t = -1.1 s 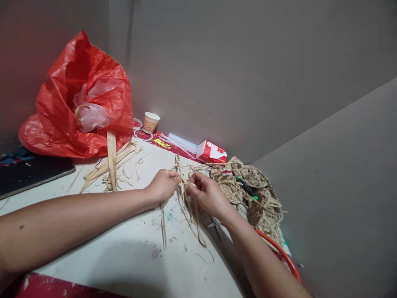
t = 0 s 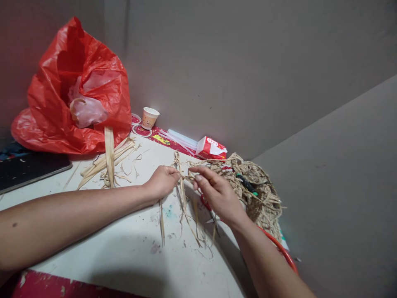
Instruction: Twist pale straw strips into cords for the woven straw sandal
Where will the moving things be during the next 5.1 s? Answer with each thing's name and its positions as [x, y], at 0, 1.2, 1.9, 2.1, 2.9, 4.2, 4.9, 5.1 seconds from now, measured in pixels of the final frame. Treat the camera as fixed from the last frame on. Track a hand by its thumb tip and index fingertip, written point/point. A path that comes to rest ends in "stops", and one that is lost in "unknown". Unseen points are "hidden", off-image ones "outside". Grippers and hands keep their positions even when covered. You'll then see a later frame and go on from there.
right hand: [197, 176]/[190, 173] [187, 179]/[188, 186] [188, 182]/[191, 187] [190, 178]/[194, 188] [183, 183]/[183, 189] [178, 177]/[189, 190] [184, 182]/[189, 189] [183, 176]/[194, 186]

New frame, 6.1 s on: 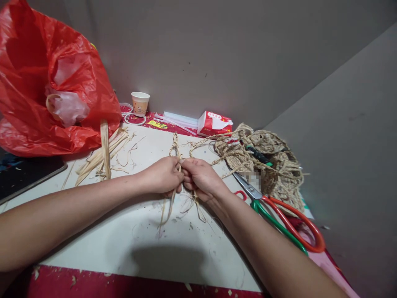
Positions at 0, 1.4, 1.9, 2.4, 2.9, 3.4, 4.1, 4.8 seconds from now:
left hand: [181, 179]/[185, 177] [179, 163]/[176, 167] [180, 165]/[176, 170] [181, 164]/[176, 168] [182, 162]/[178, 166] [186, 164]/[181, 171] [180, 174]/[177, 177] [183, 166]/[184, 171]
right hand: [177, 162]/[188, 173] [181, 166]/[184, 174] [185, 165]/[186, 174] unknown

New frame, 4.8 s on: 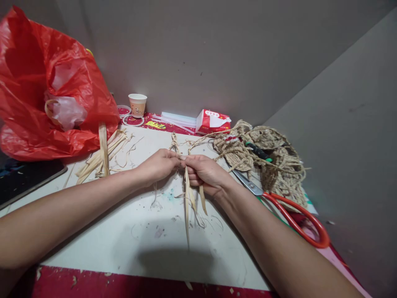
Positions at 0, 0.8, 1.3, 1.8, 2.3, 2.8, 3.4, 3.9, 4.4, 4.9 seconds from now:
braided straw cord with loose ends: [182, 158] [179, 161] [179, 161] [180, 160] [180, 159] [178, 160] [177, 159] [178, 163] [196, 148] [188, 153]
left hand: [180, 165]/[182, 170] [178, 164]/[177, 170] [178, 165]/[175, 171] [180, 161]/[177, 167] [180, 160]/[175, 166] [185, 162]/[178, 172] [176, 164]/[175, 173] [181, 187]/[178, 189] [185, 224]/[187, 225] [176, 128]/[155, 142]
right hand: [178, 159]/[186, 168] [181, 166]/[182, 175] [182, 169]/[181, 178] [178, 177]/[178, 183] [191, 150]/[196, 165] [176, 160]/[183, 173] [178, 165]/[184, 172] [176, 164]/[182, 173] [192, 147]/[199, 153] [187, 150]/[196, 157]

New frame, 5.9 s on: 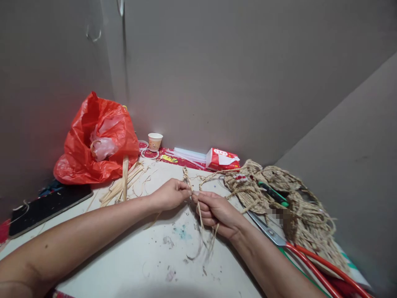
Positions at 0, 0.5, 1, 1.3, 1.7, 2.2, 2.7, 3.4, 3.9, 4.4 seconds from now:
wide pale straw strip: [125, 176] [125, 176] [125, 176] [125, 176] [125, 176] [125, 176] [125, 176] [125, 176] [125, 182] [117, 162]
left hand: [192, 194]/[191, 201] [189, 198]/[192, 208] [191, 199]/[187, 204] [190, 199]/[186, 203] [191, 202]/[182, 202] [193, 200]/[187, 203] [195, 203]/[194, 210] [172, 199]/[163, 201] [128, 168]/[115, 176] [118, 159]/[116, 161]
right hand: [193, 193]/[198, 202] [189, 200]/[191, 210] [191, 201]/[201, 211] [187, 203]/[192, 216] [187, 217]/[188, 225] [200, 190]/[203, 201] [188, 197]/[198, 211] [191, 193]/[205, 206] stops

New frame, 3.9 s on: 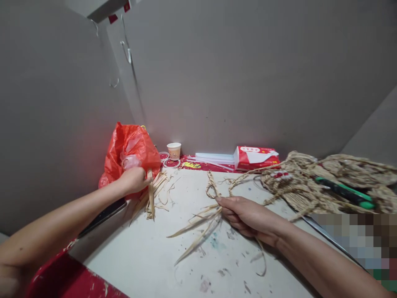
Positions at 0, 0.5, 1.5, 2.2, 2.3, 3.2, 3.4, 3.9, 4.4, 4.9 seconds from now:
wide pale straw strip: [151, 190] [142, 173] [147, 193] hidden hidden hidden hidden hidden hidden [151, 189]
thin curly straw strand: [167, 189] [167, 189] hidden hidden hidden [173, 177] [169, 180] [162, 197] [170, 190] [170, 190]
left hand: [152, 178]/[142, 185] [142, 170]/[141, 173] [172, 166]/[170, 170] [179, 178]/[181, 178] [180, 178]/[181, 178] [177, 169]/[174, 166] [176, 172]/[174, 169] [181, 171]/[176, 173] [165, 174]/[163, 175] [155, 182]/[155, 181]

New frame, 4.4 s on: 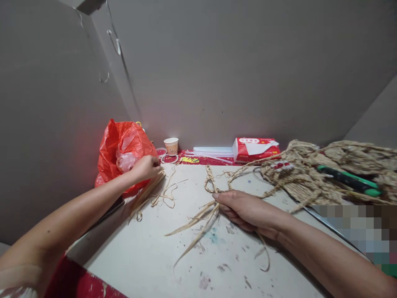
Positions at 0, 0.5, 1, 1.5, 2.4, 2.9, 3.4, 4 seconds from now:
wide pale straw strip: hidden [147, 188] [163, 192] [192, 216] [214, 217] [173, 193] [161, 194] [161, 194]
narrow pale straw strip: hidden hidden hidden [202, 234] [228, 239] [216, 224] [214, 224] [216, 234]
left hand: [162, 171]/[160, 172] [152, 179]/[152, 179] [168, 178]/[165, 176] [194, 199]/[196, 194] [221, 205]/[219, 195] [179, 176]/[172, 175] [217, 199]/[206, 207] [190, 204]/[193, 198]
right hand: [212, 195]/[230, 211] [212, 195]/[230, 211] [212, 195]/[230, 210] [214, 194]/[218, 211] [214, 191]/[229, 205] [213, 190]/[227, 204] [214, 191]/[223, 205] [216, 188]/[221, 203]

